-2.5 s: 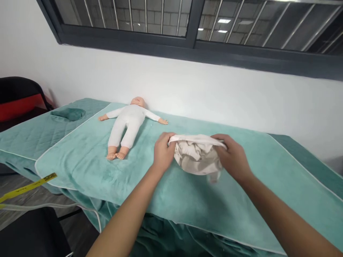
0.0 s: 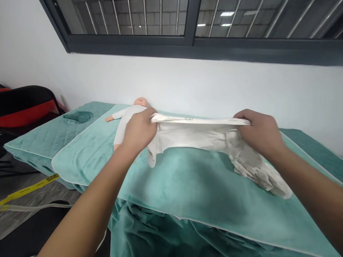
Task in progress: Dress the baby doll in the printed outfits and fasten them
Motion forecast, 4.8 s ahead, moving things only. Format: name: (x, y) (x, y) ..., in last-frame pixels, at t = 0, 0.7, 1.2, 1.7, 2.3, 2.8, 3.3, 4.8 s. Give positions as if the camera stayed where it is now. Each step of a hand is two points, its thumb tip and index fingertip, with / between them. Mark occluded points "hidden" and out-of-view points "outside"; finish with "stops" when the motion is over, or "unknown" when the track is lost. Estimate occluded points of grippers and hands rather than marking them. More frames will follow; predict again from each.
printed long-sleeved baby shirt: (196, 134) (189, 153) (184, 148) (184, 147) (184, 147) (184, 147) (184, 147) (187, 146)
left hand: (152, 121)/(157, 120) (178, 135)/(178, 133) (178, 132)/(175, 125) (177, 133)/(173, 129) (177, 134)/(174, 130) (178, 141)/(174, 135) (176, 144)/(174, 138) (176, 144)/(175, 142)
right hand: (243, 127)/(232, 124) (190, 138)/(189, 132) (189, 135)/(193, 126) (188, 135)/(190, 130) (180, 138)/(184, 132) (179, 140)/(183, 133) (179, 145)/(181, 138) (233, 135)/(232, 132)

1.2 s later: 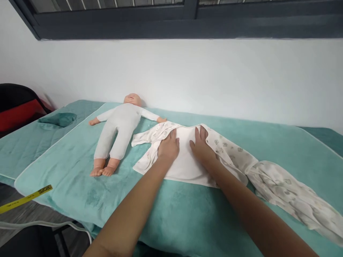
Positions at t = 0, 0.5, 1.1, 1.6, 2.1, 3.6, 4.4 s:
left hand: (178, 138)/(174, 128) (176, 138)/(172, 132) (176, 140)/(172, 134) (177, 150)/(173, 141) (176, 154)/(173, 145) (175, 154)/(174, 150) (175, 155)/(174, 152)
right hand: (192, 141)/(196, 129) (190, 140)/(193, 133) (180, 145)/(185, 136) (180, 147)/(184, 138) (179, 155)/(181, 145) (249, 141)/(246, 135) (228, 145)/(230, 141)

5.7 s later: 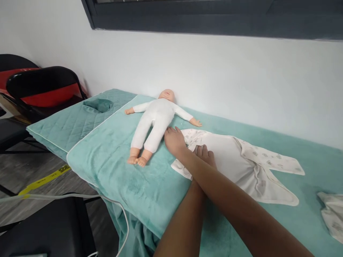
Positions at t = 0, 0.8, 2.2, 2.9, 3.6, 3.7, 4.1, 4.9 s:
right hand: (168, 136)/(164, 133) (167, 133)/(167, 131) (166, 136)/(167, 136) (169, 132)/(169, 132) (166, 137)/(167, 130) (167, 136)/(168, 132) (162, 142)/(162, 135) (167, 140)/(170, 135)

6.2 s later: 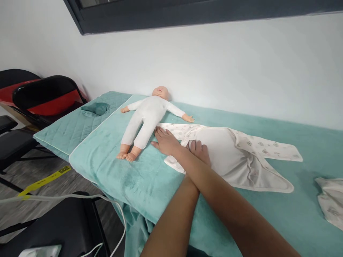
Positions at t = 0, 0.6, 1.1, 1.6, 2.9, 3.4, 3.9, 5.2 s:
printed long-sleeved baby shirt: (224, 155) (224, 155) (216, 155) (217, 154) (211, 154) stops
left hand: (205, 152)/(206, 152) (205, 152)/(202, 140) (197, 143)/(195, 134) (201, 143)/(200, 133) (200, 142)/(198, 134) (200, 143)/(198, 136) (204, 169)/(203, 156) (137, 112)/(146, 116)
right hand: (152, 143)/(154, 132) (208, 153)/(205, 142) (237, 148)/(235, 140) (246, 137)/(239, 133) (201, 135)/(200, 128) (201, 138)/(202, 129) (209, 160)/(207, 149) (157, 97)/(168, 98)

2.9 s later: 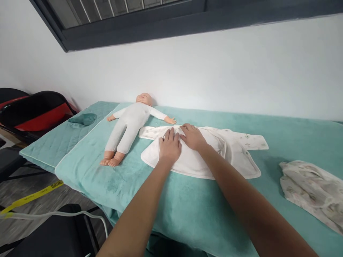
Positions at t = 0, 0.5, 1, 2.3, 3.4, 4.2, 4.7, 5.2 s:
baby doll with white cloth body: (135, 116) (135, 116) (135, 116) (137, 117) (195, 132) (203, 147) (201, 144) (201, 148)
printed long-sleeved baby shirt: (197, 153) (197, 153) (197, 153) (197, 153) (197, 153) (172, 161) (186, 158) (180, 156)
left hand: (180, 142)/(179, 134) (180, 142)/(179, 136) (183, 166)/(183, 154) (120, 119)/(130, 122) (180, 148)/(181, 134) (181, 140)/(186, 141) (166, 137)/(164, 134) (158, 133)/(157, 132)
right hand: (181, 135)/(180, 129) (181, 137)/(182, 129) (187, 157)/(187, 147) (140, 104)/(152, 104) (194, 112)/(191, 113) (170, 132)/(169, 129) (169, 126)/(168, 122) (169, 132)/(173, 131)

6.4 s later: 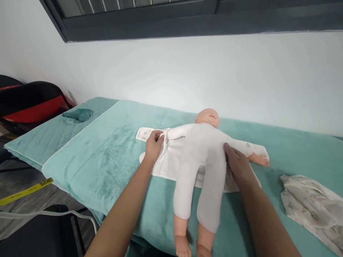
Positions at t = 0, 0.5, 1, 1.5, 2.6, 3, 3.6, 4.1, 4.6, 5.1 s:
baby doll with white cloth body: (204, 148) (198, 145) (196, 149) (193, 152) (185, 141) (179, 137) (180, 142) (184, 153) stops
printed long-sleeved baby shirt: (170, 158) (168, 157) (174, 149) (182, 151) (212, 168) (213, 167) (219, 164) (203, 148) (192, 150) (187, 149)
left hand: (163, 137)/(163, 134) (163, 137)/(163, 133) (184, 134)/(189, 131) (183, 149)/(185, 141) (213, 137)/(220, 134) (204, 137)/(208, 137) (211, 140)/(214, 134) (197, 127)/(199, 127) (181, 128)/(184, 126) (162, 162)/(162, 167)
right hand: (225, 144)/(217, 151) (207, 146)/(205, 142) unknown

